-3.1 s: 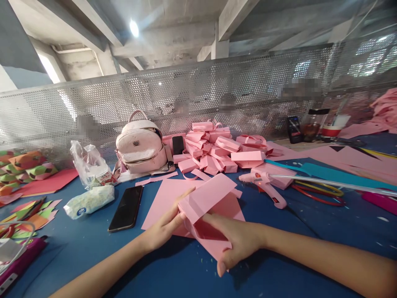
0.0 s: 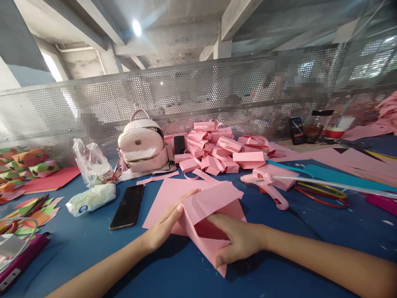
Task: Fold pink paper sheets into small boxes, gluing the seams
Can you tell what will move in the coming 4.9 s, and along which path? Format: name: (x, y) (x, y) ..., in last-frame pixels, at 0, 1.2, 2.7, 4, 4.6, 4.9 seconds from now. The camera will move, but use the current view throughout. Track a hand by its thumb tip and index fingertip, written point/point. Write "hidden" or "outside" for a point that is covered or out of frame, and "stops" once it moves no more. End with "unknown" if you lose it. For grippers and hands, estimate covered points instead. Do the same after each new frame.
right hand: (215, 279)/(186, 223) (212, 271)/(185, 212) (206, 235)/(188, 208) (205, 237)/(187, 209) unknown

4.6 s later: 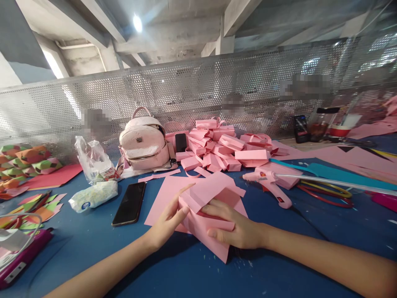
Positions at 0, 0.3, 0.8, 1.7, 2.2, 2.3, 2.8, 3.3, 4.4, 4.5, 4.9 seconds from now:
partly folded pink paper box: (208, 210) (209, 210) (208, 210) (206, 207) (199, 203) (198, 203) (196, 203) stops
left hand: (190, 203)/(194, 184) (190, 204)/(193, 184) (190, 205)/(192, 182) (188, 201)/(191, 181) (186, 201)/(178, 180) (187, 202)/(184, 191) (187, 200)/(188, 205) (185, 200)/(187, 203) stops

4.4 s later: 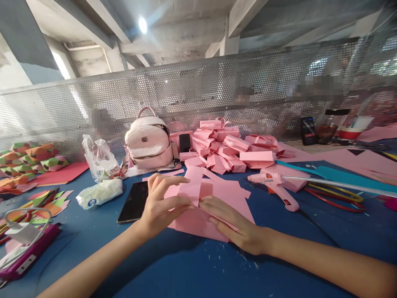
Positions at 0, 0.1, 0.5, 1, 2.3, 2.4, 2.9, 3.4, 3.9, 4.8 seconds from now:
left hand: (190, 198)/(191, 203) (190, 199)/(191, 202) (189, 199)/(191, 203) (191, 199)/(191, 203) (176, 181)/(180, 187) (176, 183)/(181, 186) (184, 192)/(184, 190) (181, 189)/(184, 191) (182, 190)/(183, 193) (180, 187)/(181, 192)
right hand: (215, 221)/(195, 205) (214, 220)/(195, 205) (215, 219)/(196, 204) (215, 220)/(196, 203) (213, 213)/(198, 200) (213, 212)/(198, 198) (216, 206)/(201, 189) (215, 208)/(201, 191) (216, 207)/(201, 190) (215, 210)/(200, 194)

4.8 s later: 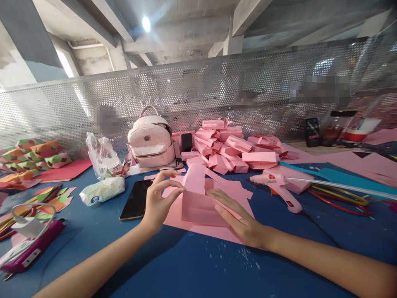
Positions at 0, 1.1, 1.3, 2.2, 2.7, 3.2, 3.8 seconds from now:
partly folded pink paper box: (202, 197) (202, 197) (202, 197) (203, 195) (205, 195) (208, 183) (204, 203)
left hand: (183, 186)/(183, 191) (185, 188)/(185, 192) (183, 185)/(182, 190) (170, 173)/(169, 182) (172, 171)/(168, 173) (190, 172)/(198, 168) (194, 232)/(203, 187)
right hand: (218, 209)/(203, 193) (217, 208)/(202, 194) (217, 208)/(201, 193) (219, 205)/(204, 189) (219, 205)/(204, 190) (222, 208)/(201, 194) (243, 251)/(220, 234)

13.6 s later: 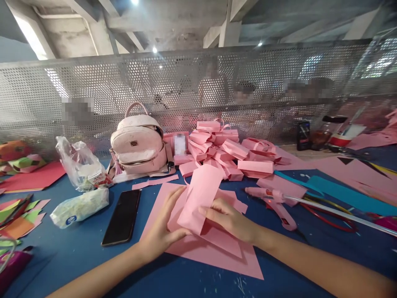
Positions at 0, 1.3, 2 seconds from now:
partly folded pink paper box: (205, 205) (191, 207) (191, 191)
left hand: (191, 235)/(185, 190) (187, 222)/(201, 218) (174, 200)/(168, 175)
right hand: (197, 207)/(198, 221) (195, 219)/(197, 223) (207, 196)/(209, 201)

